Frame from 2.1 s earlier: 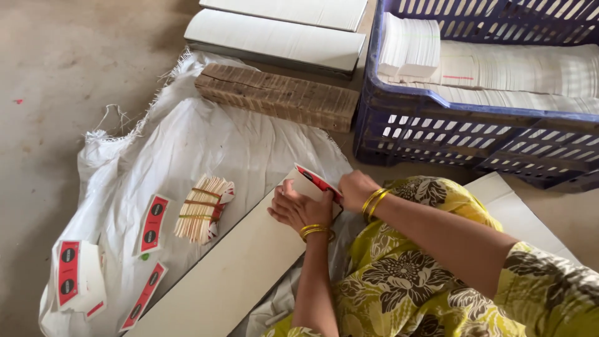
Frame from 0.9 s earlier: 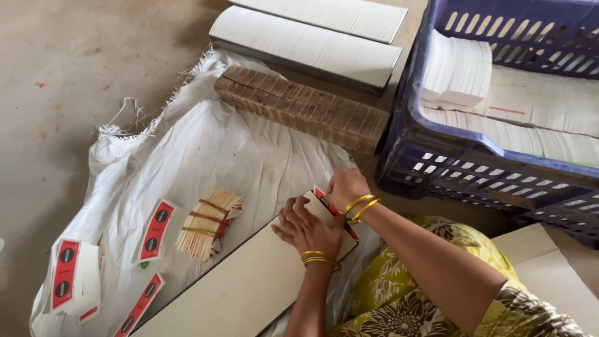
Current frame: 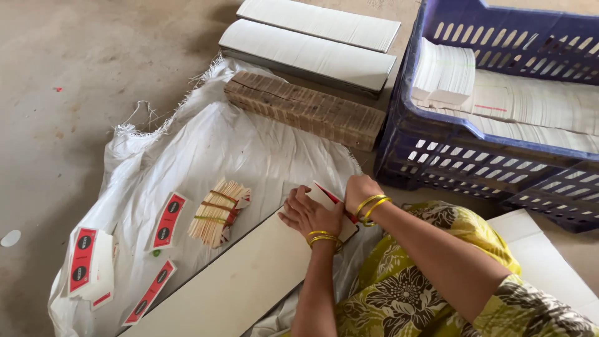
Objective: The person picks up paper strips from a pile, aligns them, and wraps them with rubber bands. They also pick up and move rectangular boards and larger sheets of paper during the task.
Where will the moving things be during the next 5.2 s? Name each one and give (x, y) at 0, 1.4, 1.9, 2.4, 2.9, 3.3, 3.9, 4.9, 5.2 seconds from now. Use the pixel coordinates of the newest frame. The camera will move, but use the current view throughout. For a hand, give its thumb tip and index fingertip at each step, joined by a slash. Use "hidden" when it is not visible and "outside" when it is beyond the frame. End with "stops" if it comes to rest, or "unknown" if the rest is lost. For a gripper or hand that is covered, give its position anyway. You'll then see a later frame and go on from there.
long tray of stacked white paper blanks: (234, 279) (234, 279) (234, 279) (234, 279) (234, 279) (234, 279) (216, 305) (237, 265) (233, 286)
red and white printed paper strip: (334, 199) (333, 198) (330, 201) (326, 200) (322, 200) (314, 192) hidden hidden hidden
left hand: (342, 202)/(303, 187) (339, 205)/(305, 189) (335, 207)/(301, 192) (275, 249)/(263, 236) (255, 266)/(252, 259) (252, 264)/(251, 257) (136, 329)/(116, 316) outside outside
right hand: (352, 202)/(355, 199) (356, 215)/(354, 211) (351, 217)/(350, 214) (333, 201)/(340, 202) (317, 191)/(320, 189) (318, 190)/(318, 190) (322, 195)/(320, 195) (364, 177)/(359, 169) (355, 177)/(347, 176)

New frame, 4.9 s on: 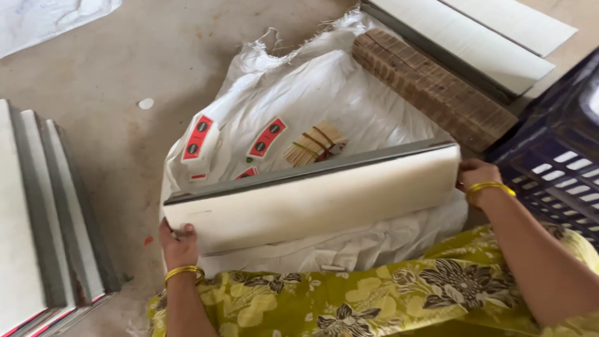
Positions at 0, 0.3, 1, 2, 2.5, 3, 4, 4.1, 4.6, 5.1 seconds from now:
long tray of stacked white paper blanks: (314, 198) (304, 214) (334, 209) stops
rubber-banded bundle of paper strips: (315, 146) (315, 146) (315, 146) (327, 224) (243, 259) (125, 219) (185, 206) (222, 217) (219, 208) (263, 205)
left hand: (187, 225)/(166, 217) (177, 237)/(159, 241) (272, 170)/(257, 152) (350, 228)/(309, 204) (225, 260)/(207, 256) (145, 217)/(112, 197) (209, 207)/(185, 183) (226, 211)/(204, 187) (236, 213)/(213, 189) (276, 212)/(258, 187)
right hand: (458, 173)/(454, 163) (448, 169)/(439, 165) (441, 149)/(447, 130) (349, 200)/(347, 174) (317, 204)/(318, 200) (444, 171)/(448, 175) (441, 172)/(439, 172) (443, 163)/(436, 156) (453, 147)/(444, 144) (457, 138)/(448, 133)

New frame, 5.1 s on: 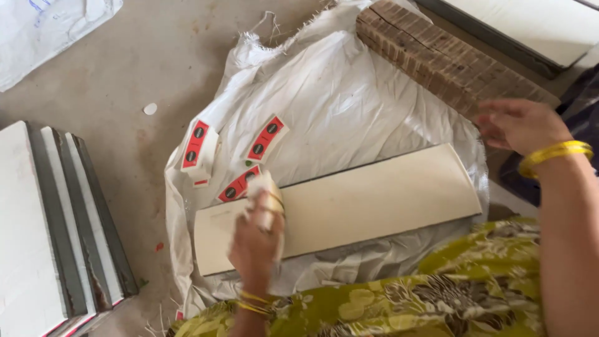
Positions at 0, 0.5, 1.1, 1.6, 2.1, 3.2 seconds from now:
rubber-banded bundle of paper strips: (267, 206) (262, 190) (316, 171) (381, 176) (442, 135) (478, 138)
left hand: (277, 215)/(257, 191) (287, 205)/(262, 184) (330, 187)/(313, 162) (389, 185)/(382, 148) (454, 160)/(451, 119) (488, 160)/(481, 122)
right hand: (492, 116)/(480, 109) (496, 108)/(484, 101) (479, 131)/(473, 123) (492, 136)/(475, 124) (483, 135)/(476, 152) outside

